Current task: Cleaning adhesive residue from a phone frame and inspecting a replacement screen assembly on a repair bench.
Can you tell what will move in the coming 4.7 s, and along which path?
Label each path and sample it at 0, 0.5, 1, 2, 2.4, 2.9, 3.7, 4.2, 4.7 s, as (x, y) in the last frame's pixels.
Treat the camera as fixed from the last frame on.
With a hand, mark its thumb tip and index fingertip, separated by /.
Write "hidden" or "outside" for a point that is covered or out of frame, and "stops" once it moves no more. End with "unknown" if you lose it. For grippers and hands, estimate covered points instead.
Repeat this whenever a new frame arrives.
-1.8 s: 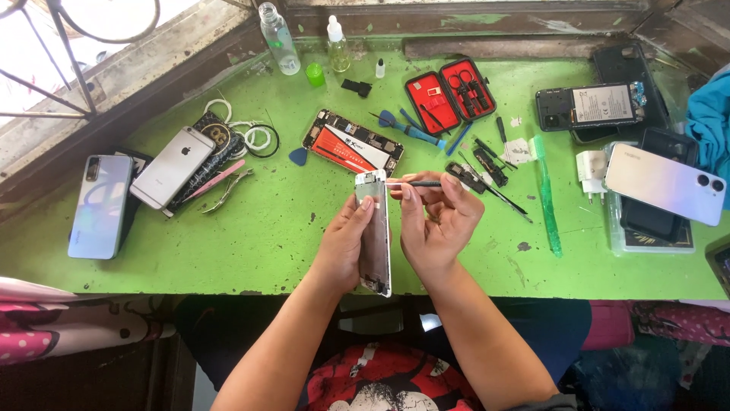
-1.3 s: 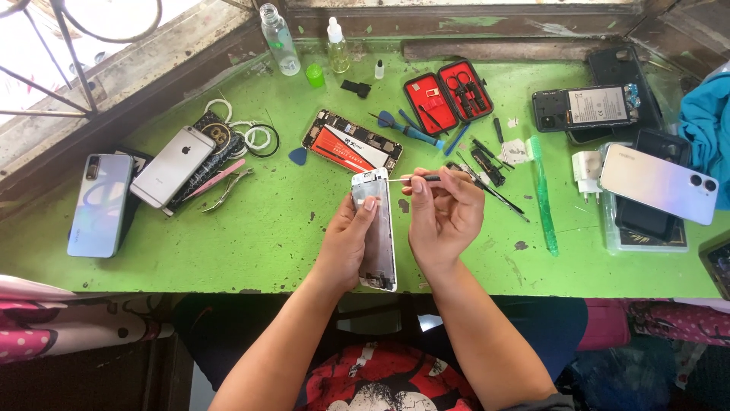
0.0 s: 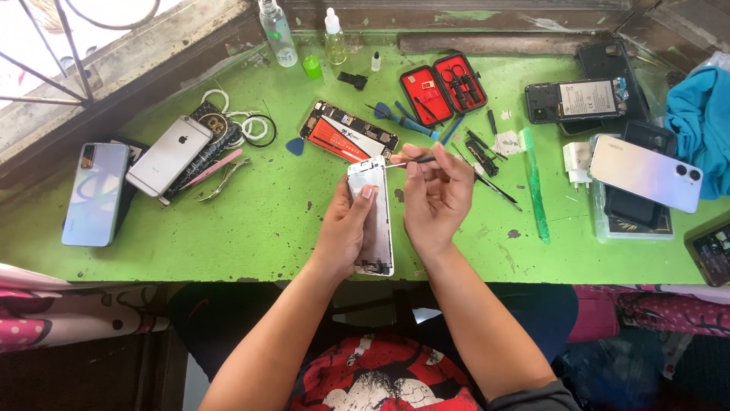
small black precision screwdriver: (413, 162) (413, 159) (416, 162) (414, 161) (414, 162) (414, 160) (407, 167) (397, 169) hidden
left hand: (366, 188)/(363, 170) (368, 188)/(363, 165) (366, 189)/(362, 164) (365, 189)/(361, 165) (365, 187)/(362, 164) (364, 186)/(360, 162) (365, 186)/(361, 160) (366, 187)/(358, 159) (361, 189)/(347, 158)
right hand: (413, 166)/(439, 144) (411, 166)/(441, 142) (412, 165)/(442, 141) (411, 167)/(437, 145) (412, 166)/(440, 143) (414, 166)/(443, 141) (409, 158)/(397, 167) (387, 168)/(387, 173) (411, 142)/(406, 154)

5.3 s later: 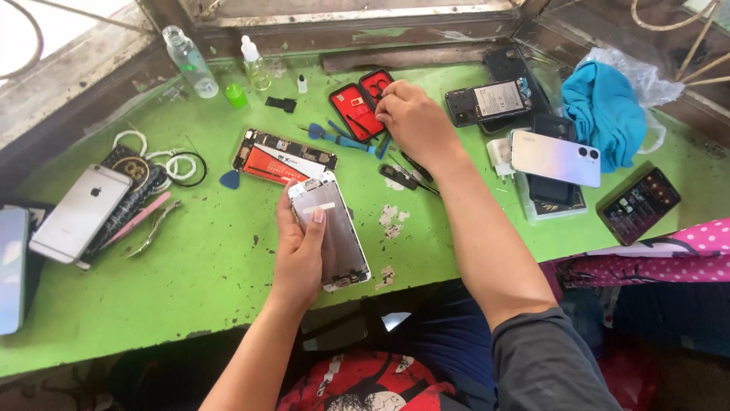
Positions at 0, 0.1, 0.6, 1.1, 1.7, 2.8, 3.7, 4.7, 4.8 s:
white phone screen assembly: (331, 232) (331, 231) (331, 230) (334, 227) (324, 231) (316, 219) (312, 194) stops
left hand: (315, 218)/(295, 186) (314, 217)/(292, 186) (315, 215)/(292, 183) (321, 212)/(296, 182) (315, 214)/(306, 195) (317, 225)/(294, 194) (327, 227)/(291, 183) stops
right hand: (378, 118)/(384, 115) (374, 121)/(380, 117) (374, 119)/(378, 116) (441, 274)/(433, 175) (442, 262)/(437, 254) (383, 222)/(406, 203) (372, 224)/(404, 203) (376, 222)/(397, 209) (375, 222)/(395, 208)

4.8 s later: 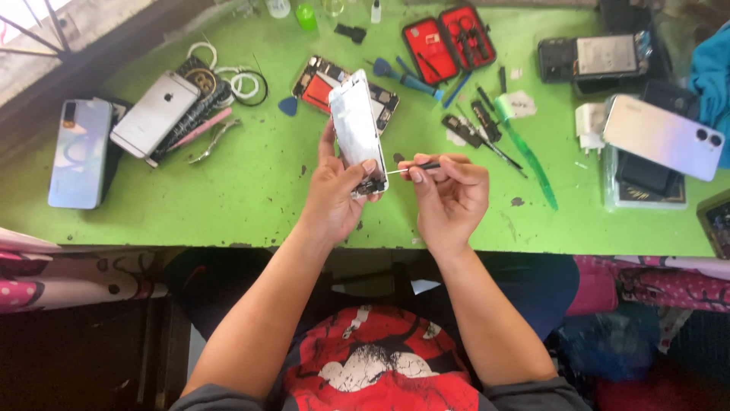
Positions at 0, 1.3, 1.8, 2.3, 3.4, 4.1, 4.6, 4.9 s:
small black precision screwdriver: (414, 168) (418, 163) (419, 164) (422, 160) (443, 144) (464, 57) (439, 133) (432, 136)
left hand: (369, 168)/(339, 121) (375, 169)/(344, 123) (376, 171)/(343, 124) (376, 170)/(344, 124) (375, 167)/(339, 122) (369, 167)/(323, 123) (365, 168)/(330, 128) (363, 167)/(330, 127)
right hand: (419, 171)/(443, 158) (420, 170)/(442, 150) (419, 168)/(446, 148) (422, 167)/(454, 142) (443, 149)/(479, 121) (460, 48)/(458, 40) (447, 151)/(429, 143) (432, 152)/(428, 146)

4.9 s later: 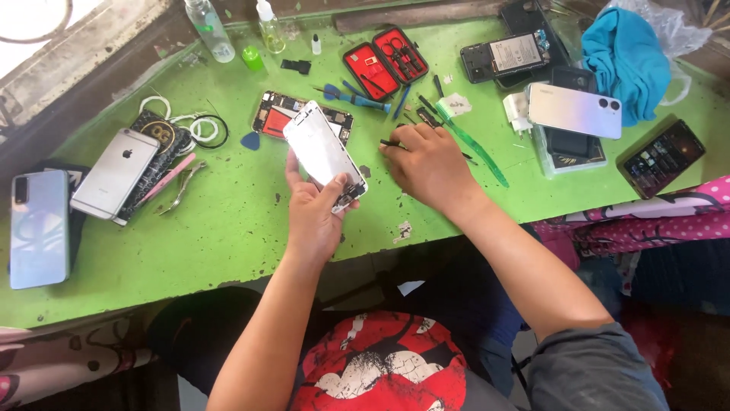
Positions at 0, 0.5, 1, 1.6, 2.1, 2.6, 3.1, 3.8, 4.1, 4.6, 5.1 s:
white phone screen assembly: (325, 156) (324, 156) (327, 157) (328, 143) (321, 142) (315, 143) (314, 144) (315, 145) (314, 140) stops
small black precision screwdriver: (392, 144) hidden hidden (397, 157) (387, 170) (384, 175) (381, 180) (382, 175) stops
left hand: (339, 183)/(299, 153) (342, 179)/(290, 150) (335, 184)/(293, 154) (334, 190)/(312, 153) (334, 192)/(305, 153) (332, 192)/(297, 153) (332, 188)/(293, 153) (331, 200)/(294, 152) (329, 205)/(292, 150) (336, 204)/(301, 153) (342, 199)/(300, 152)
right hand: (396, 158)/(391, 154) (389, 75)/(387, 77) (401, 76)/(389, 72) (397, 171)/(376, 168) (378, 186)/(370, 185) (366, 194)/(363, 184) (364, 194)/(361, 188) (364, 194)/(364, 185) (366, 191)/(365, 184) stops

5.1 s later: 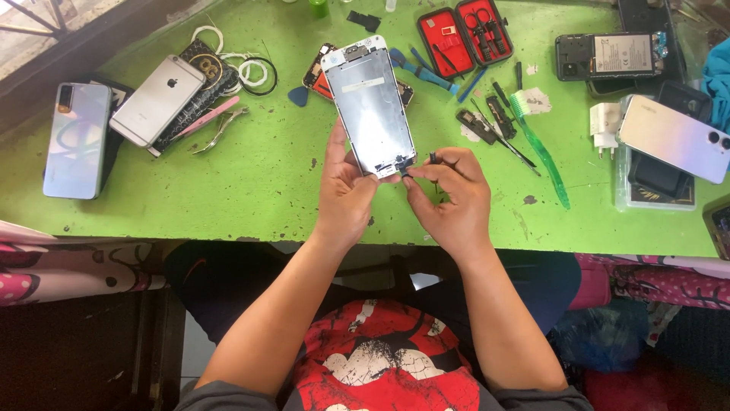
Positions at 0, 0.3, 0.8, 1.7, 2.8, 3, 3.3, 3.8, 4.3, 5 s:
white phone screen assembly: (368, 107) (369, 107) (369, 107) (365, 108) (385, 123) (387, 126) (387, 126) (391, 126) stops
left hand: (379, 180)/(346, 118) (380, 180)/(347, 118) (380, 182)/(347, 120) (358, 173)/(345, 120) (401, 183)/(377, 122) (407, 190)/(380, 126) stops
right hand: (412, 179)/(413, 173) (412, 177)/(414, 171) (413, 174)/(416, 168) (411, 178)/(413, 174) (409, 182)/(413, 156) stops

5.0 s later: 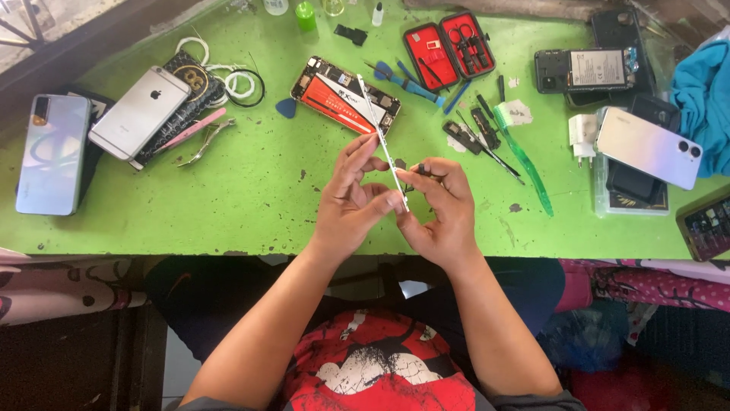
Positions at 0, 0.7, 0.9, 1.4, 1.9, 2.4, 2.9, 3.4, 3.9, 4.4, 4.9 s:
white phone screen assembly: (383, 143) (355, 139) (347, 151) (368, 153) (382, 153) (384, 152) (370, 146) (359, 142) (363, 136) (363, 137) (361, 170)
small black precision screwdriver: (420, 174) (441, 183) (435, 179) (414, 196) (424, 194) (426, 193) (428, 184) (423, 174) (423, 172) (422, 170) (413, 188)
left hand: (399, 199)/(374, 137) (367, 179)/(352, 142) (356, 178)/(341, 144) (369, 182)/(349, 130) (382, 185)/(370, 130) (383, 183)/(372, 131) (376, 178)/(336, 127) (357, 170)/(340, 133) (343, 169)/(337, 139) (346, 169)/(337, 138) (350, 172)/(339, 136)
right hand: (399, 199)/(400, 173) (384, 233)/(414, 185) (404, 216)/(404, 184) (399, 221)/(393, 199) (405, 223)/(400, 196) (402, 223)/(401, 192) (420, 211)/(404, 192) (419, 190)/(403, 178) (417, 186)/(406, 176) (416, 185)/(407, 175) (414, 199)/(405, 202)

